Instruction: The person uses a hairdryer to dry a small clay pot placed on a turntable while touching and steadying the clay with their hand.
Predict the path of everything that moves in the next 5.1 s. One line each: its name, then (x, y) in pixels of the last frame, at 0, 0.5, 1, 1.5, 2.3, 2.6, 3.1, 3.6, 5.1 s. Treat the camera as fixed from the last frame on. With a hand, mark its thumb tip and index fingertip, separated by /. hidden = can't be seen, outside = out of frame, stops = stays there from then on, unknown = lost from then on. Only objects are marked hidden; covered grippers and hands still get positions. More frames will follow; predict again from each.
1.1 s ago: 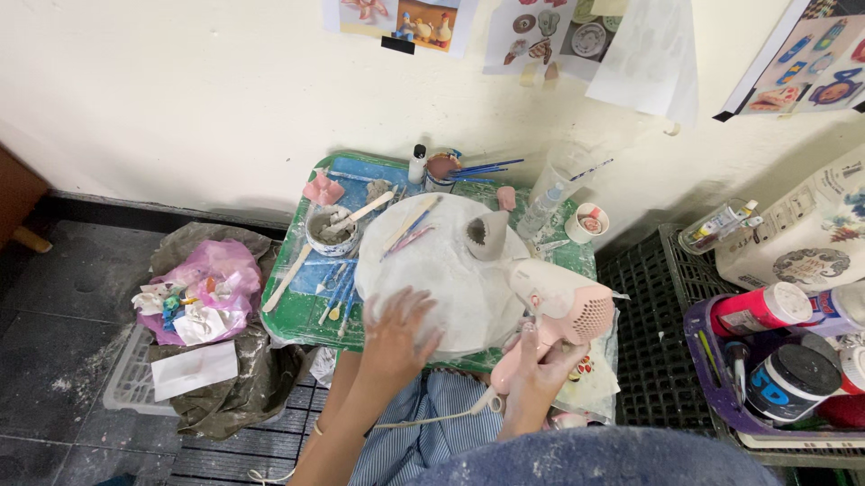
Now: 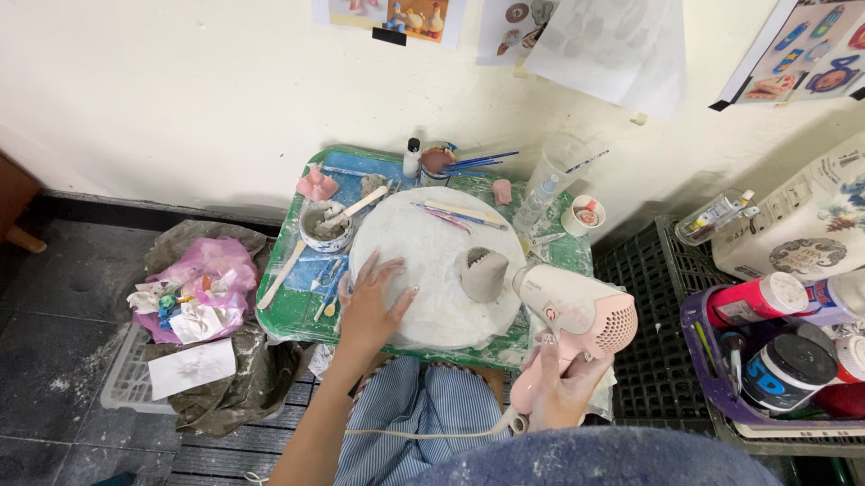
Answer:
pink and white hairdryer: (574, 311) (546, 296) (513, 281) (539, 287) (549, 295) (543, 297) (561, 307) (549, 305) (571, 322)
round white turntable: (438, 269) (434, 265) (436, 264) (435, 267) (430, 290) stops
small gray clay pot: (481, 273) (481, 273) (481, 273) (481, 273) (481, 273) (468, 216) (488, 213) (485, 228) (451, 231)
left hand: (412, 294)/(402, 273) (428, 305)/(408, 274) (469, 341)/(456, 302) (430, 342)/(439, 307) (452, 288)/(428, 233) (466, 277)/(444, 222) (460, 285)/(457, 226) (460, 283)/(458, 230) (460, 295)/(462, 226)
right hand: (547, 340)/(581, 332) (525, 326)/(573, 304) (494, 315)/(536, 295) (515, 317)/(558, 297) (526, 322)/(571, 303) (524, 323)/(563, 303) (534, 328)/(567, 315) (531, 329)/(560, 316) (551, 345)/(578, 331)

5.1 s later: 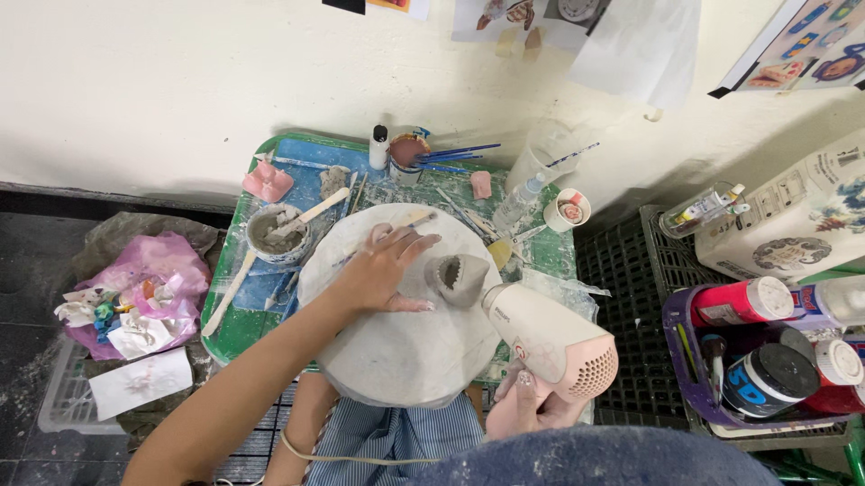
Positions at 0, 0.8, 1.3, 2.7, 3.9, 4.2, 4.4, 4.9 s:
pink and white hairdryer: (553, 343) (524, 327) (519, 326) (488, 332) (491, 338) (492, 338) (499, 334) (511, 320)
small gray clay pot: (457, 278) (457, 278) (457, 278) (457, 278) (366, 308) (365, 308) (358, 307) (356, 306)
left hand: (432, 311)/(434, 234) (419, 371)/(410, 309) (367, 341)/(342, 290) (350, 349)/(326, 306) (385, 340)/(365, 277) (385, 339)/(365, 279) (381, 344)/(344, 263) (447, 433)/(443, 376)
right hand: (532, 370)/(560, 352) (506, 356)/(525, 329) (504, 354)/(520, 332) (478, 368)/(499, 341) (479, 374)/(495, 343) (480, 375)/(498, 346) (491, 370)/(497, 346) (507, 351)/(496, 332)

